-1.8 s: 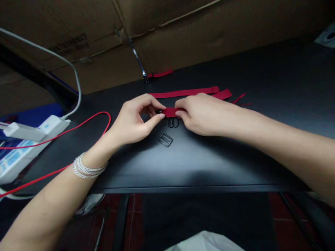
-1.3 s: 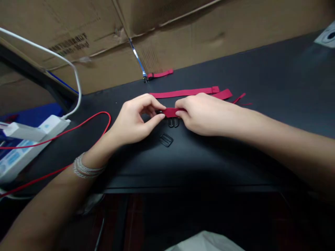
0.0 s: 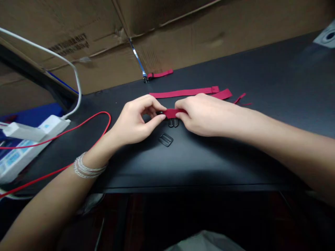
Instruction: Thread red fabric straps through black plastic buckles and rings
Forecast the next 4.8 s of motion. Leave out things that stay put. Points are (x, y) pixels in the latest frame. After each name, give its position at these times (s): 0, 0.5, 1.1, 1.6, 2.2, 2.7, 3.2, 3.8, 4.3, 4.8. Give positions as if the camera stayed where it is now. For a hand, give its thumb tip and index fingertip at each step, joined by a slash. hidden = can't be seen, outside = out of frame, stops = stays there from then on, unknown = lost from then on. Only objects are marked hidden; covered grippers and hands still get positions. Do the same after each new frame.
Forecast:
left hand: (167, 117)/(165, 113) (167, 119)/(166, 114) (167, 120)/(166, 116) (167, 121)/(168, 116) (166, 121)/(169, 114) (166, 120)/(170, 114) stops
right hand: (179, 117)/(180, 117) (178, 117)/(181, 118) (176, 120)/(180, 117) (175, 123)/(179, 117) stops

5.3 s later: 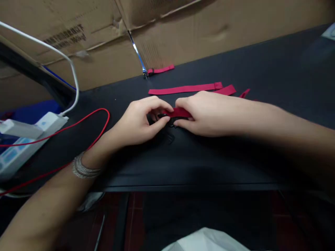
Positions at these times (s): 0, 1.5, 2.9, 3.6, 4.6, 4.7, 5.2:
left hand: (169, 119)/(173, 114) (170, 122)/(173, 119) (171, 123)/(173, 121) stops

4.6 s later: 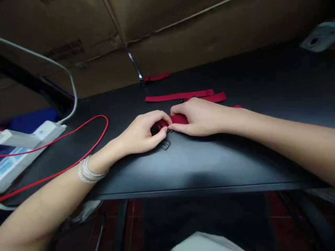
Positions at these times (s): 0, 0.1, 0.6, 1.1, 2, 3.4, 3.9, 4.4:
red fabric strap: (178, 119) (178, 119) (179, 119) (179, 119) (179, 119) (174, 117) (168, 113) (170, 113)
left hand: (165, 130)/(170, 127) (165, 130)/(170, 127) (166, 130)/(171, 127) (166, 129)/(171, 127) (166, 130)/(171, 127) (166, 123)/(170, 117) (166, 122)/(166, 114) (166, 119)/(165, 111)
right hand: (171, 128)/(177, 125) (171, 128)/(177, 125) (171, 128)/(174, 124) (171, 128)/(175, 123) (172, 128)/(175, 124) (173, 122)/(176, 122) (170, 117)/(175, 118) (175, 116)/(173, 117)

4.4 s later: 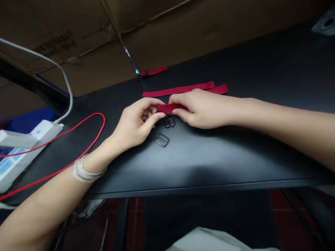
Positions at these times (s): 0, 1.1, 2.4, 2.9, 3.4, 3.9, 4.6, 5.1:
red fabric strap: (169, 109) (170, 104) (174, 107) (180, 108) (177, 108) (177, 109) (178, 111) (179, 113)
black plastic buckle: hidden (155, 106) (160, 109) (167, 115) (165, 112) (167, 113) stops
left hand: (165, 115)/(164, 106) (157, 109)/(158, 101) (167, 116)/(169, 105) (169, 121)/(175, 109) (168, 120)/(175, 102) (170, 124)/(175, 105) (167, 119)/(172, 103) (169, 120)/(173, 106)
right hand: (174, 112)/(172, 112) (174, 109)/(174, 109) (171, 112)/(173, 114) (174, 115)/(171, 120) (172, 115)/(179, 121) (174, 118)/(179, 123) (173, 120)/(180, 124) (170, 121)/(175, 125)

